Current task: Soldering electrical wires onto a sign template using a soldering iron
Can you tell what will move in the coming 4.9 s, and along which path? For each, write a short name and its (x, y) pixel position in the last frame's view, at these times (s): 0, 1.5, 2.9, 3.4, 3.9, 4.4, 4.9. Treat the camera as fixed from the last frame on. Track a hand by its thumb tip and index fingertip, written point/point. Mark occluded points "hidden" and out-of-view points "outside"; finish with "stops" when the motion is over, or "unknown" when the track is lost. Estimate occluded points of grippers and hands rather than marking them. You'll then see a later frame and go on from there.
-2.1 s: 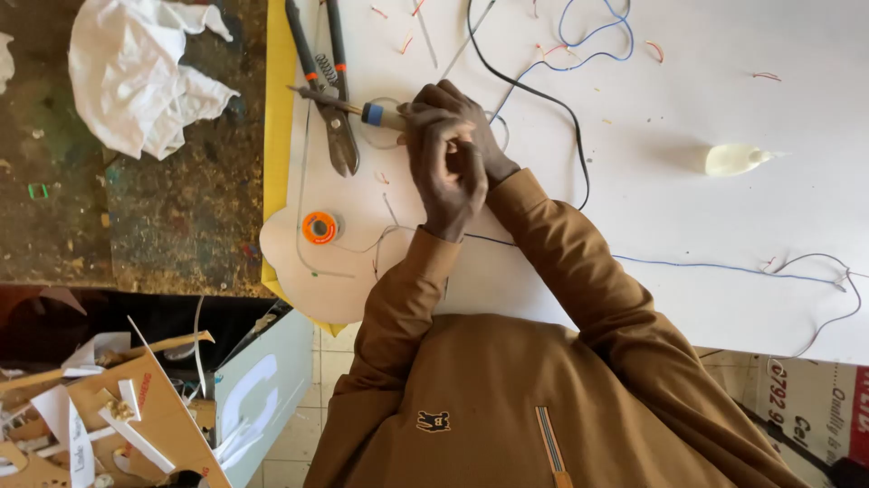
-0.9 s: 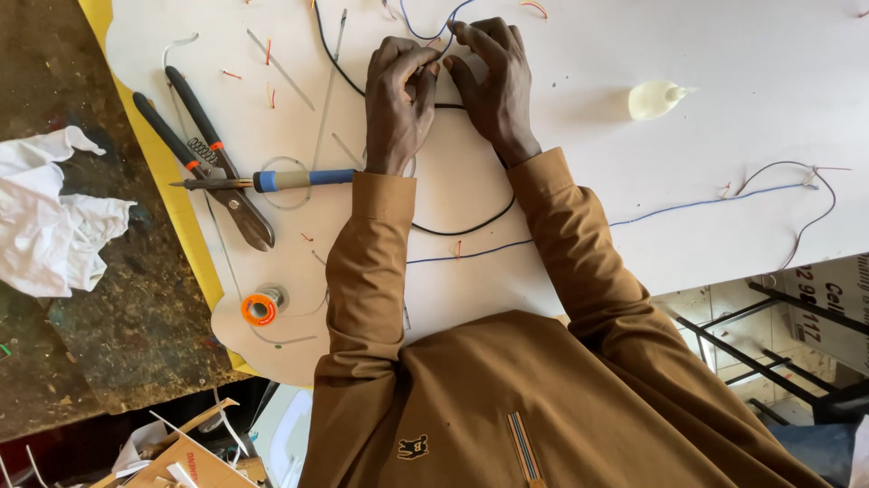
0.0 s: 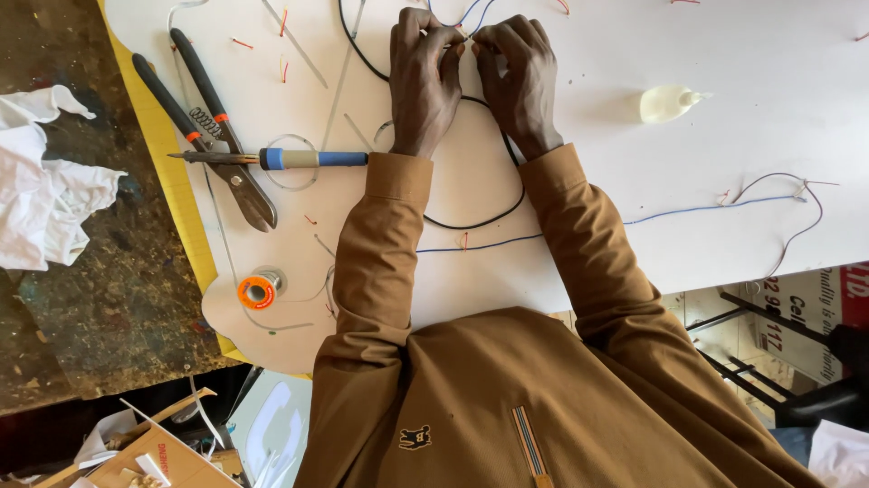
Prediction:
looped blue wire: (472, 14) outside (452, 1) outside outside outside outside
long blue wire: (523, 239) (528, 256) (525, 267) (526, 258) (522, 258) (527, 265) (528, 267)
right hand: (479, 42)/(479, 45) (482, 20)/(477, 34) (479, 29)/(474, 39) (482, 27)/(478, 50) (475, 47)/(485, 56) (496, 25)/(487, 32) (486, 18)/(486, 35)

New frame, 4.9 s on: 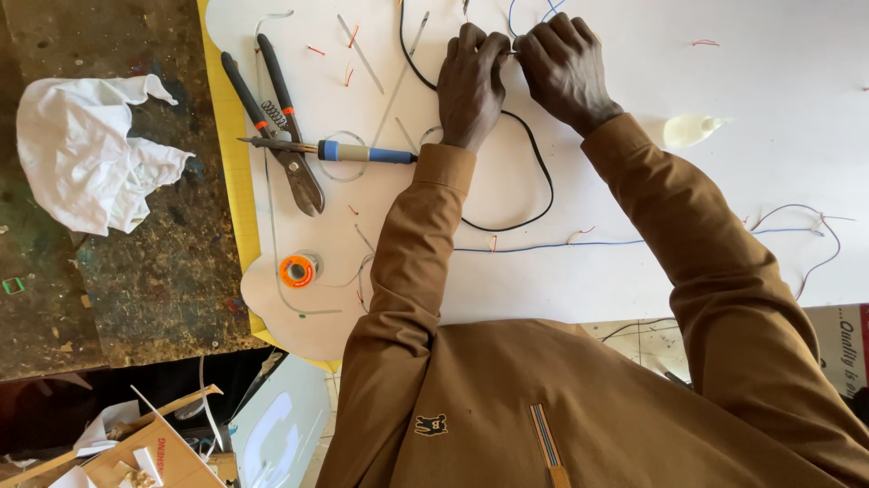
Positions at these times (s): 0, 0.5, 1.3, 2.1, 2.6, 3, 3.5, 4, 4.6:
looped blue wire: (543, 12) (544, 13) (540, 17) (542, 14) (535, 8) (526, 9) (544, 2) (544, 7) (511, 29)
right hand: (525, 36)/(524, 50) (520, 49)/(521, 59) (523, 60)/(524, 53) (523, 50)/(520, 53) (519, 46)/(512, 49) (518, 47)/(514, 66) (523, 32)/(518, 44) (514, 40)/(518, 47) (521, 52)/(524, 36)

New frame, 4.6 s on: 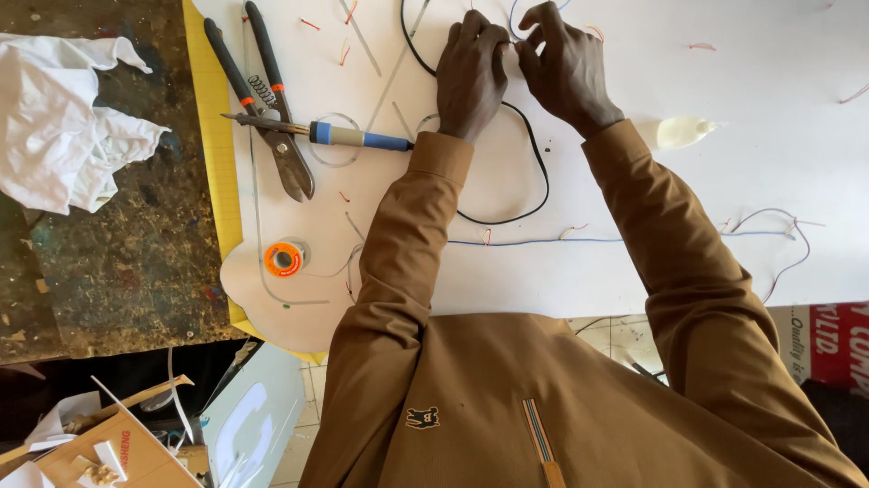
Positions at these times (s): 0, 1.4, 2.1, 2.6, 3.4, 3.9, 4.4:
looped blue wire: (516, 16) (552, 2) (513, 12) (550, 2) (544, 22) (535, 31) (535, 31)
long blue wire: (546, 240) (546, 241) (545, 240) (540, 242) (535, 241) (495, 255) (495, 255)
left hand: (495, 42)/(505, 43) (494, 43)/(501, 44) (493, 45)/(503, 44) (509, 53)/(506, 55) (459, 109)/(481, 81) (391, 255)/(397, 245) (308, 267)/(247, 256)
right hand: (524, 41)/(528, 25) (526, 27)/(519, 41) (538, 10)/(531, 20) (531, 59)/(529, 40) (550, 101)/(548, 52) (471, 224)/(459, 221) (466, 279)/(461, 291)

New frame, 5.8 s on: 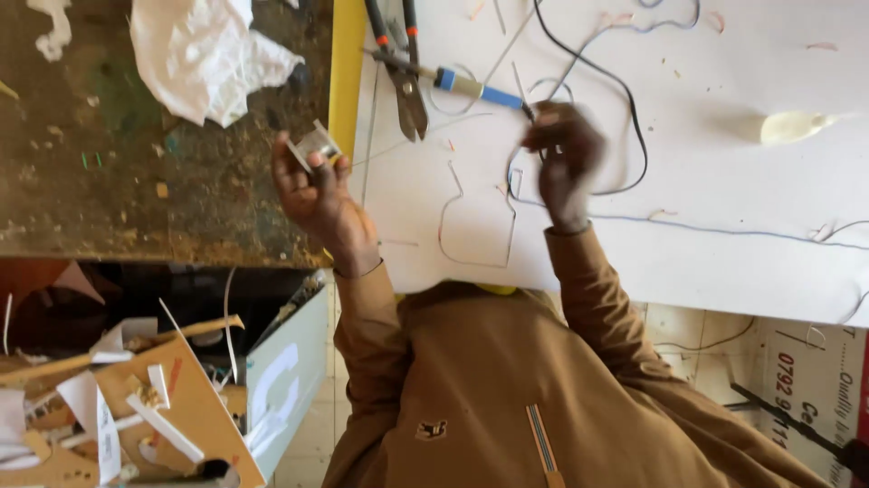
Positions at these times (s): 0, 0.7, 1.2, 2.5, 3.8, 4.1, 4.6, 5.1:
blue-handled soldering iron: (451, 81) (446, 89) (668, 66) (745, 104) (713, 86) stops
orange solder spool: (315, 146) (358, 139) (408, 111) (498, 72) stops
left hand: (317, 155)/(279, 142) (354, 138)/(327, 120) (409, 109)/(373, 98) (628, 26)/(624, 29) (632, 30)/(631, 38) stops
right hand: (551, 135)/(526, 142) (503, 86)/(460, 106) (702, 124)/(669, 104) (778, 120)/(741, 111) (725, 103)/(718, 109) stops

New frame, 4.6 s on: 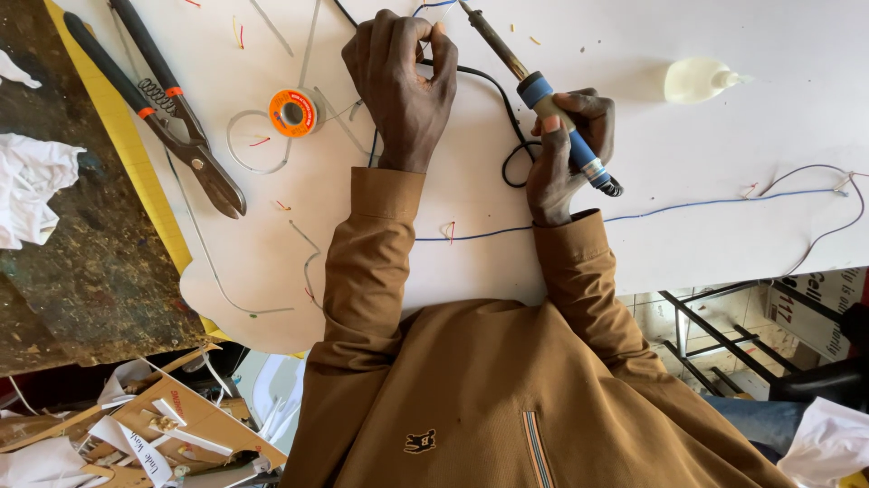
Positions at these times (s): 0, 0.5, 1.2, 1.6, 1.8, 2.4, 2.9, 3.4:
right hand: (556, 118)/(560, 107) (563, 114)/(563, 106) (566, 108)/(563, 104) stops

